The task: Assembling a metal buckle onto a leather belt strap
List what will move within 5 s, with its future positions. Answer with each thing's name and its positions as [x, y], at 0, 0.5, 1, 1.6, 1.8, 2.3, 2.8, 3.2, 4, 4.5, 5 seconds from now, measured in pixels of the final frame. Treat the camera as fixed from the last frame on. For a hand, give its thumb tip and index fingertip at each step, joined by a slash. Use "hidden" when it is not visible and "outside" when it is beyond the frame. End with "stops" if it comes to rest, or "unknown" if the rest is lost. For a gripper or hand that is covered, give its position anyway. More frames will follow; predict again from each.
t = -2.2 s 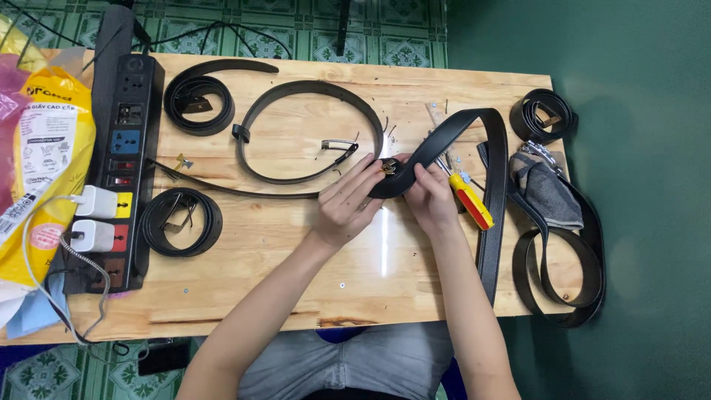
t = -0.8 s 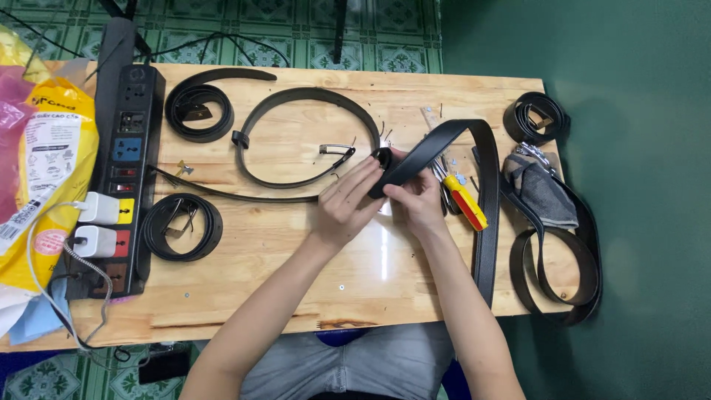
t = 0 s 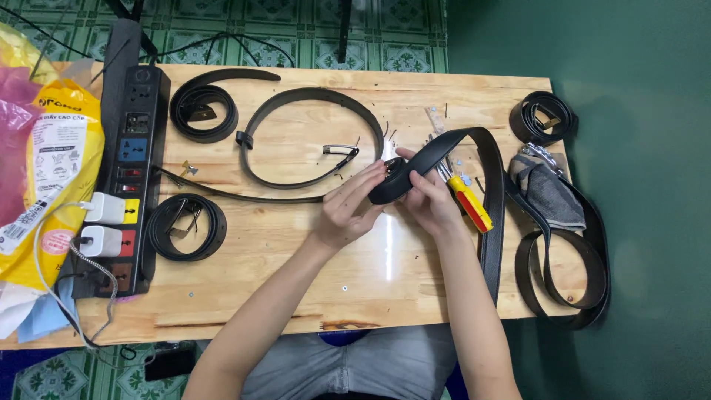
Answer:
left hand: [391, 198]/[386, 177] [391, 187]/[383, 170] [382, 186]/[382, 170] [386, 189]/[382, 176] [386, 188]/[385, 171] [379, 185]/[388, 170] [380, 185]/[380, 168] [387, 188]/[382, 170] [386, 189]/[374, 168] [385, 184]/[380, 165] [377, 185]/[380, 167]
right hand: [409, 171]/[398, 148] [381, 187]/[399, 153] [406, 168]/[405, 157] [409, 170]/[386, 157] [402, 184]/[397, 152] [375, 191]/[405, 158] [406, 167]/[409, 159] [411, 165]/[414, 158] [420, 167]/[401, 143] [393, 179]/[403, 153] [402, 178]/[396, 149]

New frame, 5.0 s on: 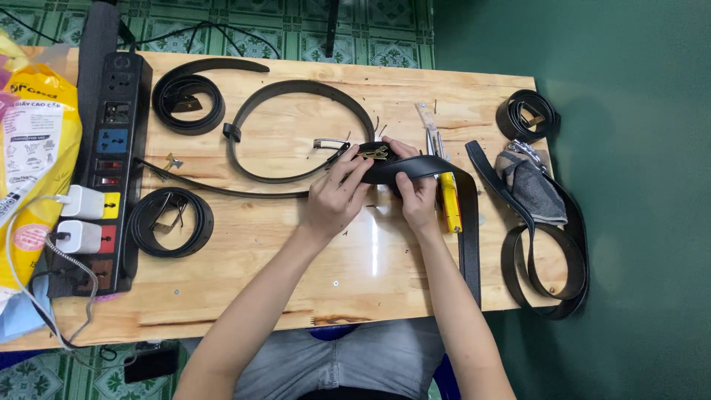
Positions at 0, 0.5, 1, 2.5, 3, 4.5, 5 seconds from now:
right hand: [396, 171]/[390, 142] [408, 165]/[392, 146] [409, 170]/[398, 147] [382, 180]/[394, 134] [382, 176]/[397, 141] [400, 172]/[406, 136] [370, 186]/[392, 153]

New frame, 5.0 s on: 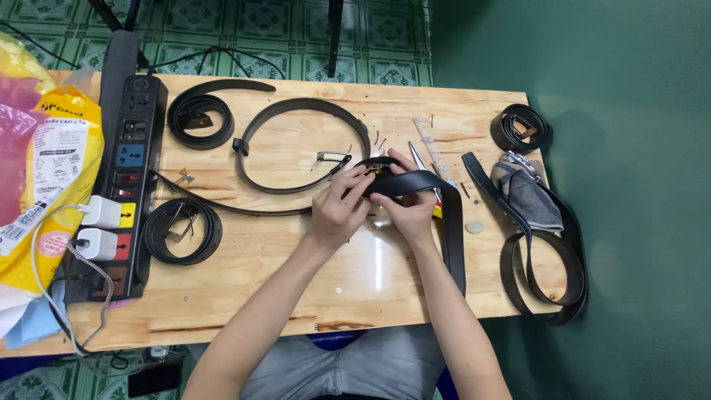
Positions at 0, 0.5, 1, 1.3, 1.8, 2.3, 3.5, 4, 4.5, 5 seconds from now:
left hand: [367, 187]/[375, 173] [375, 188]/[376, 176] [374, 190]/[376, 176] [370, 187]/[372, 173] [372, 189]/[373, 170] [374, 188]/[379, 175] [383, 197]/[378, 179] [390, 198]/[377, 173] [380, 189]/[378, 173] [381, 192]/[375, 173]
right hand: [371, 195]/[391, 164] [407, 179]/[404, 159] [413, 182]/[402, 169] [410, 177]/[407, 149] [398, 186]/[397, 158] [376, 197]/[395, 164] [411, 177]/[402, 158] [388, 185]/[403, 150] [375, 187]/[397, 153] [418, 176]/[411, 148]

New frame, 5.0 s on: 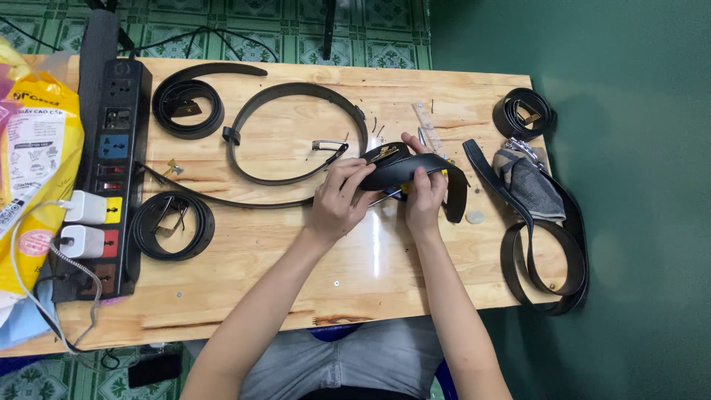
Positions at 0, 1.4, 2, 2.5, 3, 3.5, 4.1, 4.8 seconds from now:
left hand: [379, 184]/[374, 164] [378, 184]/[371, 164] [374, 182]/[375, 161] [373, 178]/[372, 159] [358, 178]/[373, 162] [366, 179]/[376, 164] stops
right hand: [419, 168]/[412, 138] [416, 164]/[410, 140] [408, 170]/[425, 142] [396, 171]/[416, 141] [411, 175]/[406, 144] [433, 164]/[416, 147] [424, 157]/[412, 159] [422, 164]/[394, 145]

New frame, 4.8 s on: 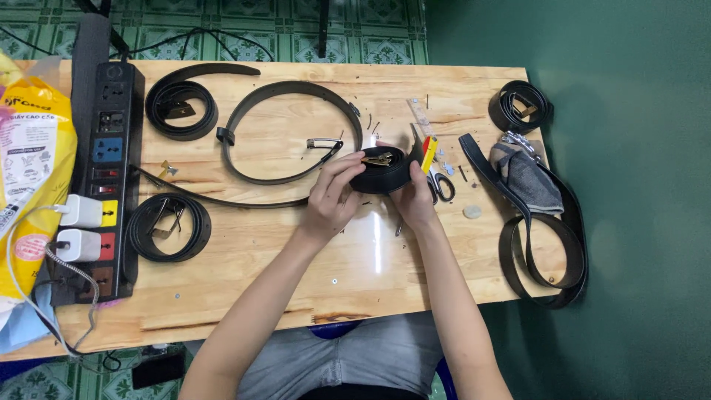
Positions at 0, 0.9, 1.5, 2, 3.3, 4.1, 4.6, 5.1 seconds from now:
right hand: [415, 159]/[386, 141] [372, 179]/[402, 132] [361, 183]/[399, 134] [421, 155]/[412, 146] [391, 168]/[406, 138] [408, 159]/[407, 158] [406, 158]/[406, 157] [402, 175]/[394, 132]

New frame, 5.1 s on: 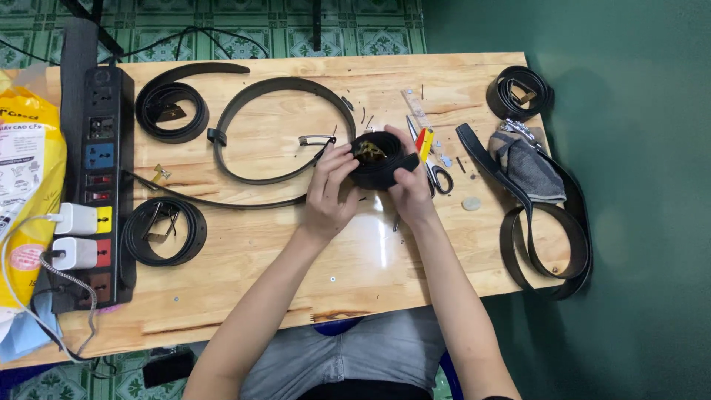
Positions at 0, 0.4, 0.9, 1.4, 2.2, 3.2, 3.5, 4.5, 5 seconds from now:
black leather belt with gold buckle: [379, 160] [377, 152] [381, 153] [365, 145] [385, 150] [382, 147] [384, 154] [365, 169] [362, 170]
left hand: [358, 175]/[359, 159] [365, 176]/[368, 163] [353, 176]/[368, 161] [347, 168]/[330, 145] [354, 172]/[352, 155] [354, 175]/[350, 149] [340, 172]/[352, 148] [357, 192]/[337, 141] [379, 203]/[342, 155]
right hand: [395, 171]/[387, 127] [361, 177]/[412, 123] [352, 173]/[397, 141] [368, 171]/[424, 133] [357, 179]/[427, 129] [359, 165]/[418, 125] [360, 178]/[413, 132] [353, 199]/[388, 143] [357, 209]/[385, 144]

